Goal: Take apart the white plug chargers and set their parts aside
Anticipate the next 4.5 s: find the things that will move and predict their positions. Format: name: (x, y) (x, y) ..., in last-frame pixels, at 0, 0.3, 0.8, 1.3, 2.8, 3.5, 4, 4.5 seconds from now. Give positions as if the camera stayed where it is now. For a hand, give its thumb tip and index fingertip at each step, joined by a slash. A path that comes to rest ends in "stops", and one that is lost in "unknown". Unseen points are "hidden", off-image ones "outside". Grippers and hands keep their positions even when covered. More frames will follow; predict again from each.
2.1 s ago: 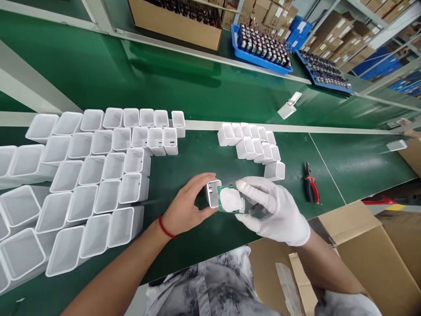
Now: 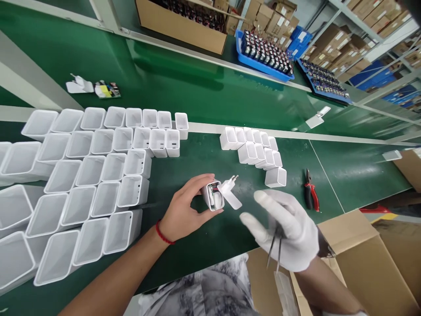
black tweezers: (275, 246) hidden hidden hidden hidden (224, 175) (227, 175) (233, 186)
left hand: (230, 209)/(227, 182) (231, 212)/(222, 185) (220, 191)/(223, 179) (223, 197)/(222, 189) (225, 201)/(224, 183) (222, 194)/(225, 197) (222, 194)/(230, 192) (223, 190)/(227, 185)
right hand: (253, 215)/(256, 192) (228, 214)/(225, 194) (234, 197)/(230, 205) (233, 199)/(233, 207) unknown

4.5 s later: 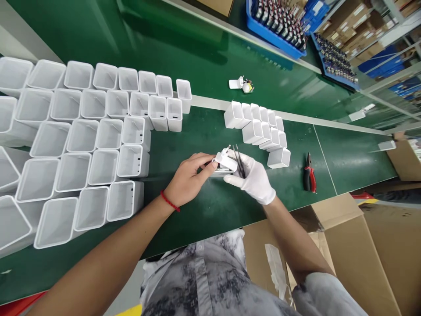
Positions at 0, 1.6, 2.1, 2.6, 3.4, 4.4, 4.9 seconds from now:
white charger shell: (223, 169) (212, 174) (220, 174) (221, 183) (227, 174) (256, 186) (258, 167)
circuit board with white plug cap: (226, 162) (214, 168) (221, 170) (226, 179) (224, 168) (241, 177) (257, 150)
black tweezers: (239, 162) (298, 136) hidden hidden (291, 145) stops
circuit board with white plug cap: (245, 86) (245, 86) hidden hidden (208, 132) stops
left hand: (229, 164)/(233, 161) (225, 172)/(226, 160) (226, 170)/(226, 167) (233, 179)/(232, 164) (231, 173)/(234, 161) (213, 156)/(224, 158) (217, 158)/(226, 164)
right hand: (237, 179)/(238, 156) (308, 141)/(309, 138) unknown

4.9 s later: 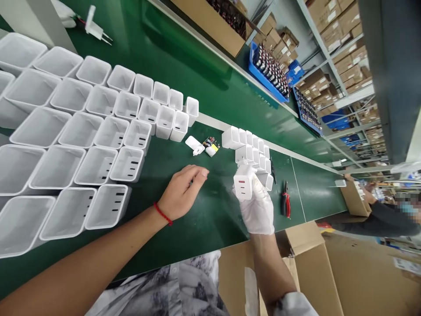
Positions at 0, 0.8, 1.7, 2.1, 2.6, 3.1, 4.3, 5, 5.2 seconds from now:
white charger shell: (243, 186) hidden (314, 135) stops
circuit board with white plug cap: (244, 169) hidden (322, 132) stops
white charger shell: (107, 206) (107, 206) (107, 206) (107, 206) (193, 210) (207, 198) (209, 199) (214, 197) (211, 195)
circuit board with white plug cap: (76, 18) (76, 18) (164, 111) (222, 174) (265, 208) (240, 206) (222, 193) (221, 190) (219, 187)
left hand: (215, 173)/(219, 180) (214, 186)/(218, 188) (217, 193)/(217, 193) (198, 222)/(192, 222) (205, 227)/(207, 229) (220, 214)/(224, 187) (221, 214)/(225, 187) (227, 206)/(226, 182) (225, 205)/(224, 180)

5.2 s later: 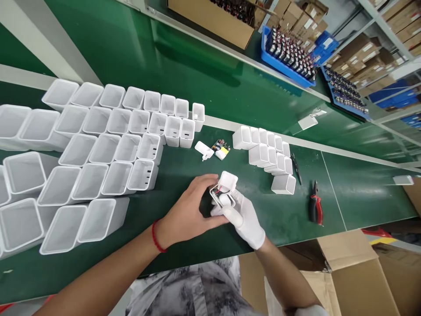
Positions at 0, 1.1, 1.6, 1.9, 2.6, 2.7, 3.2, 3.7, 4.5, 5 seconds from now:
white charger shell: (221, 200) (222, 197) (220, 199) (222, 204) (221, 199) (239, 187) (239, 147) (219, 102) (252, 105) (252, 105)
circuit board with white plug cap: (224, 195) (217, 190) (218, 192) (218, 196) (224, 176) (235, 165) (240, 111) (214, 74) (260, 85) (260, 85)
white charger shell: (142, 175) (142, 175) (142, 175) (142, 175) (142, 175) (142, 175) (142, 175) (142, 175) (137, 172) (210, 194)
circuit board with white plug cap: (218, 149) (218, 149) (218, 149) (218, 149) (218, 149) (218, 149) (218, 149) (218, 149) (228, 157) hidden
left hand: (234, 212)/(233, 186) (226, 197)/(222, 203) (224, 200)/(231, 203) (226, 201)/(234, 205) (221, 187)/(224, 194) (212, 179)/(220, 186) (220, 190)/(224, 198) (214, 189)/(220, 190) (146, 196)/(152, 199) (225, 214)/(230, 193)

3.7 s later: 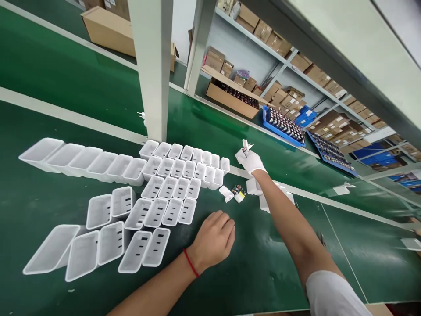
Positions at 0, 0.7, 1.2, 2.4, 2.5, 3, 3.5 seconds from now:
white charger shell: (241, 156) (273, 169) stops
circuit board with white plug cap: (247, 146) (335, 179) stops
white charger shell: (187, 211) (186, 206) (233, 234) (242, 234) stops
circuit board with white plug cap: (236, 194) (250, 200) hidden (253, 235) stops
left hand: (242, 229)/(244, 230) (201, 228)/(200, 232) (248, 255)/(253, 234) (259, 246)/(261, 223) stops
right hand: (250, 155)/(252, 153) (262, 213)/(258, 200) unknown

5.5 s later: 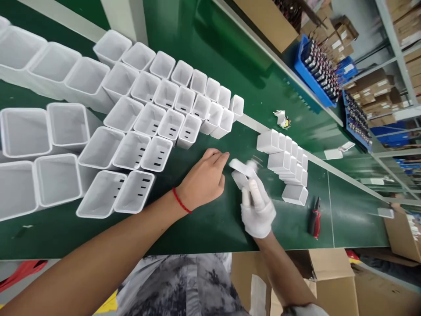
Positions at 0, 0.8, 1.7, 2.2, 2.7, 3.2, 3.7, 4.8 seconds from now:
white charger shell: (242, 178) (246, 176) (344, 165) (312, 103) (317, 126) stops
circuit board with white plug cap: (243, 168) (244, 168) (366, 145) (317, 93) (321, 114) stops
white charger shell: (278, 162) (278, 162) (278, 162) (278, 162) (278, 162) (278, 162) (248, 180) (245, 188)
circuit board with white plug cap: (282, 119) (282, 119) (282, 119) (282, 119) (308, 144) (329, 148) (267, 178) (251, 193)
left hand: (228, 175)/(239, 158) (249, 188)/(248, 168) (244, 180)/(242, 167) unknown
right hand: (256, 196)/(264, 182) (270, 178)/(262, 164) (357, 166)/(340, 152) (308, 109)/(309, 107) (322, 142)/(323, 140) (375, 150)/(359, 139) (330, 200)/(330, 162) (273, 201)/(295, 160)

